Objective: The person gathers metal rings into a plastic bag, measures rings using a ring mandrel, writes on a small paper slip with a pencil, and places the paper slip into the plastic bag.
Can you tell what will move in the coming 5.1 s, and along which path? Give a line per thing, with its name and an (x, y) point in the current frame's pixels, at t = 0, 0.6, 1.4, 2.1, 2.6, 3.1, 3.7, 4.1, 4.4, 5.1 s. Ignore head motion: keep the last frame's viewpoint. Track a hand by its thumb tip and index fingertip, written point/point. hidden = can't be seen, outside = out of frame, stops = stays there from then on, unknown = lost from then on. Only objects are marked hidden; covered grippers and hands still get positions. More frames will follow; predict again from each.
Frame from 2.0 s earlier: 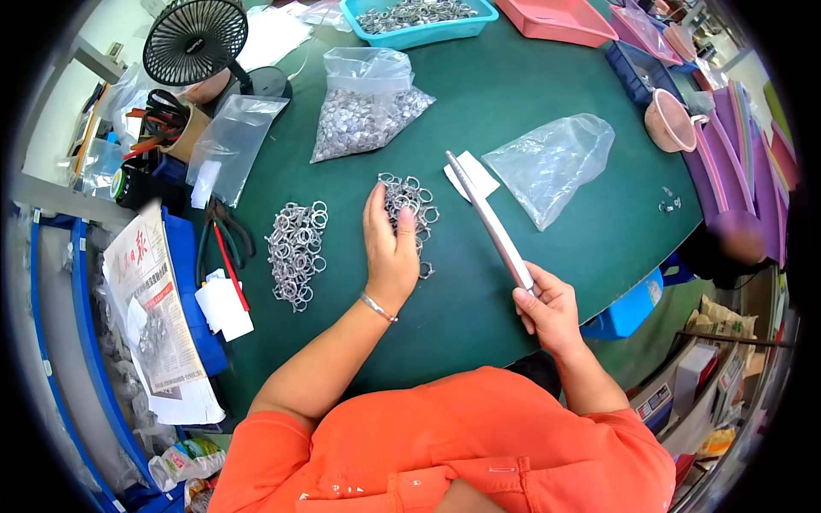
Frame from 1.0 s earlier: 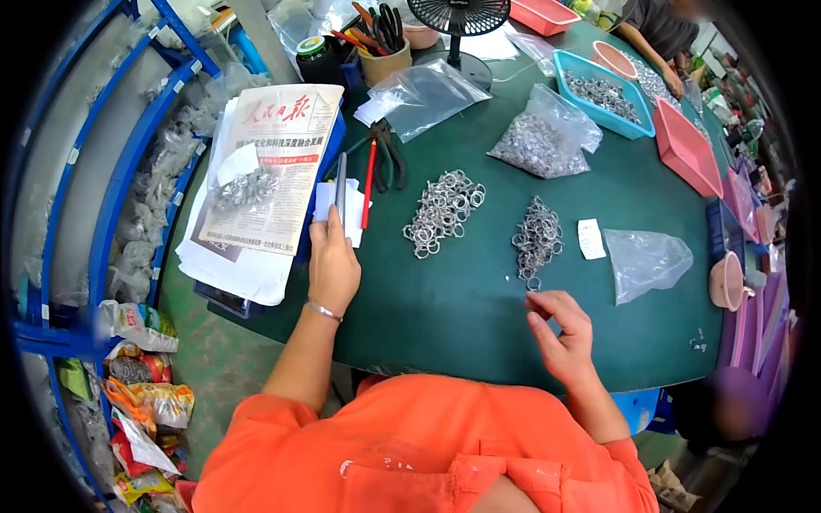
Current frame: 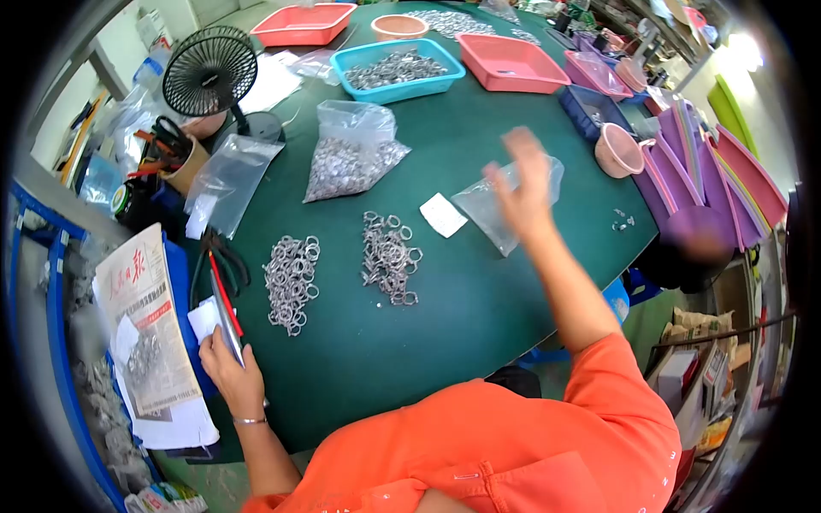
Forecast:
metal ring mandrel: (224, 321) (238, 344) stops
clear plastic bag: (494, 209) (439, 314) (337, 418) (347, 405) stops
bunch of metal rings: (387, 256) (387, 256) (393, 262) (401, 280) (394, 274) (388, 268) (391, 275) (400, 274) (399, 274) (407, 275)
left hand: (244, 351)/(215, 327) (431, 396)/(432, 330) (341, 399)/(313, 405) (339, 362)/(333, 369) (334, 362)/(331, 367) stops
right hand: (488, 172)/(504, 141) (474, 364)/(470, 352) (415, 308)/(402, 286) (422, 294)/(419, 282) (425, 308)/(423, 296) (430, 298)/(426, 287) (431, 297)/(428, 285) (442, 290)/(444, 271) (444, 290)/(442, 283) (472, 285)/(468, 279)

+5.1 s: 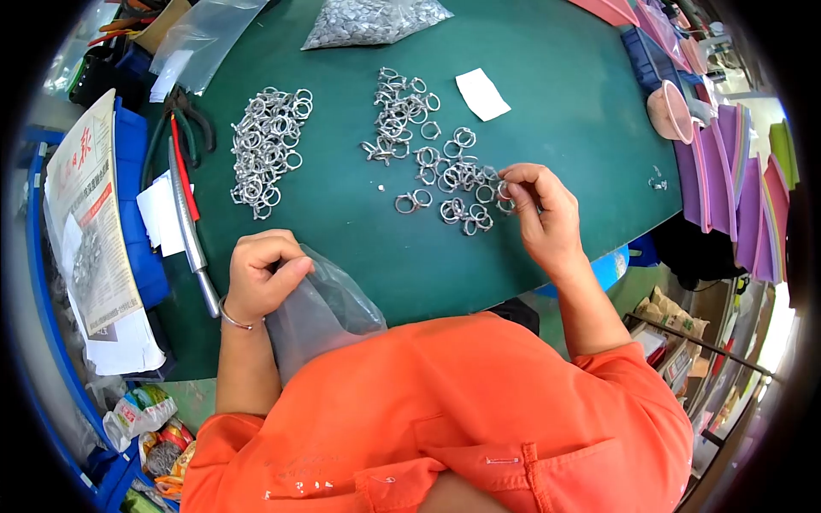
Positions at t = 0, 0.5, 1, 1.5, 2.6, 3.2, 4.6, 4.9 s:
right hand: (511, 190)/(509, 181) (498, 226)/(494, 213) (480, 271)/(478, 260) (491, 265)/(487, 253) (485, 266)/(482, 258) (463, 294)/(464, 247) (466, 257)/(472, 237) (483, 221)/(488, 203)

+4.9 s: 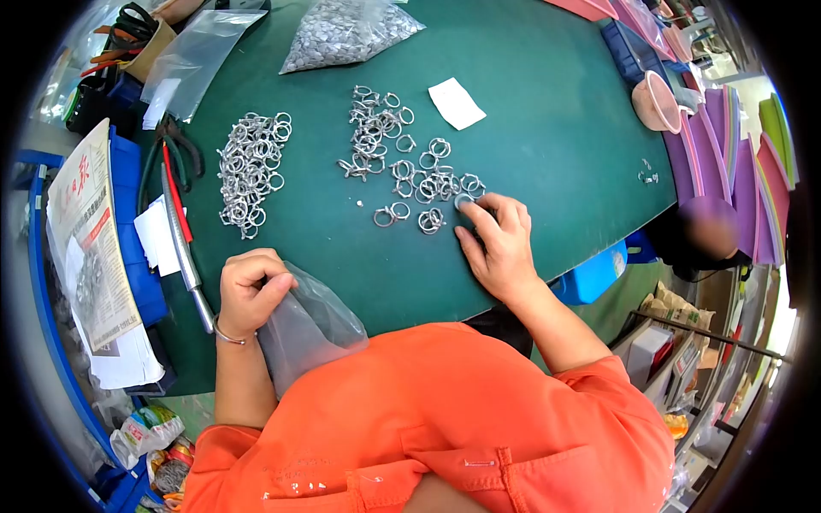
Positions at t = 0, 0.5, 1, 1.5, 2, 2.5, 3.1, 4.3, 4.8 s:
bunch of metal rings: (405, 162) (400, 159) (403, 161) (403, 162) (397, 161) (394, 157) stops
right hand: (463, 230)/(466, 211) (471, 202)/(474, 179) (457, 205)/(463, 186) (459, 207)/(467, 180) (455, 216)/(456, 200) (443, 190)/(441, 172) (445, 172)/(435, 153) (441, 199)/(432, 183) (443, 229)/(429, 202)

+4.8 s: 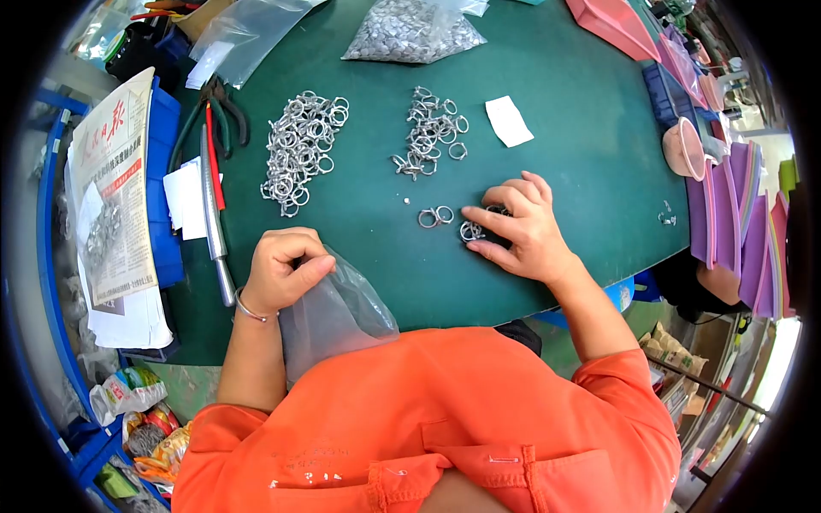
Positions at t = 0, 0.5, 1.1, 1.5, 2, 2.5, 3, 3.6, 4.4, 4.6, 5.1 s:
bunch of metal rings: (444, 164) (443, 161) (432, 140) (435, 141) (453, 167) (448, 163) (443, 150) (438, 137) (491, 221) (504, 221) (496, 215)
right hand: (482, 239)/(476, 211) (471, 227)/(468, 172) (456, 236)/(448, 212) (437, 176)/(444, 162) (471, 181)/(467, 170) (469, 188)/(462, 170) (449, 179)/(449, 159) (439, 182)/(426, 155) (429, 191)/(431, 174) (419, 172)/(422, 160) (470, 148)/(470, 135)

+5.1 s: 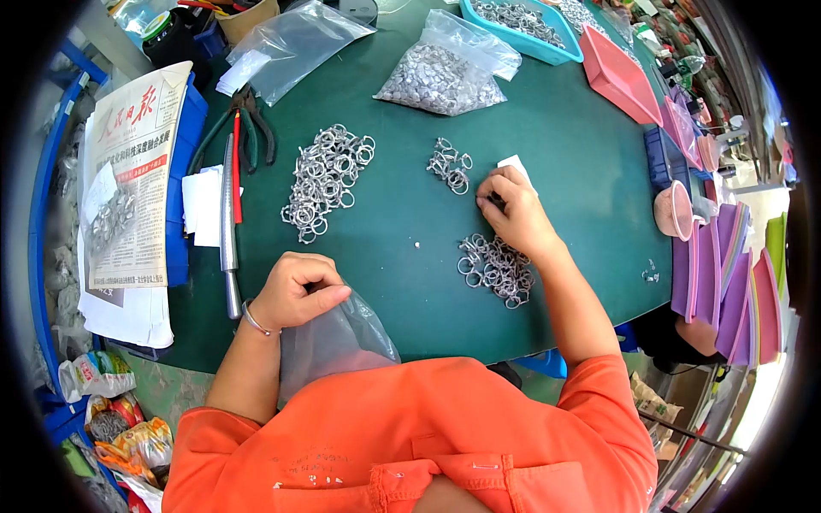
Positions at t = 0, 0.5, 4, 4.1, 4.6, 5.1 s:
clear plastic bag: (333, 340) (334, 341) hidden hidden (368, 312) (450, 318)
bunch of metal rings: (495, 265) (495, 265) (494, 255) (493, 255) (521, 256) (514, 239)
right hand: (480, 203)/(482, 190) (469, 183)/(474, 175) (466, 185)/(457, 162) (471, 216)/(460, 187) (456, 263)/(467, 251) (528, 179)/(506, 197)

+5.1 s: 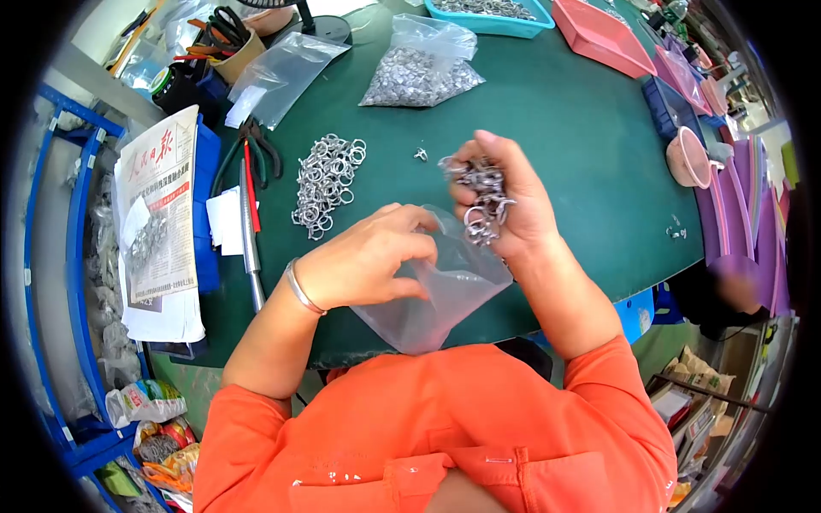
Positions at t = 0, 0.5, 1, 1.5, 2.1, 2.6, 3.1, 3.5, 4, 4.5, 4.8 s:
clear plastic bag: (439, 285) (425, 297) (444, 275) (439, 273) (433, 278) (436, 267) (429, 272) (545, 230) (497, 206) (428, 219) (428, 219)
bunch of metal rings: (481, 196) (515, 215) (485, 218) (500, 199) (449, 241) (447, 242) (445, 246) (455, 236) (469, 223) (486, 207) hidden
left hand: (413, 289)/(424, 263) (412, 301)/(421, 280) (426, 296)/(427, 274) (432, 282)/(435, 264) (425, 284)/(426, 268) (423, 287)/(421, 271) (422, 289)/(418, 271) (436, 292)/(445, 266) (233, 260)/(213, 243) (230, 259)/(225, 254) (238, 264)/(211, 250)
right hand: (479, 136)/(465, 159) (460, 264)/(456, 259) (479, 240)/(476, 214) (502, 177)/(491, 162) (465, 224)/(459, 210) (491, 214)/(479, 204) (476, 231)/(474, 225) (625, 191)/(636, 180) (533, 142)/(532, 119) (267, 236)/(253, 226) (262, 240)/(258, 237)

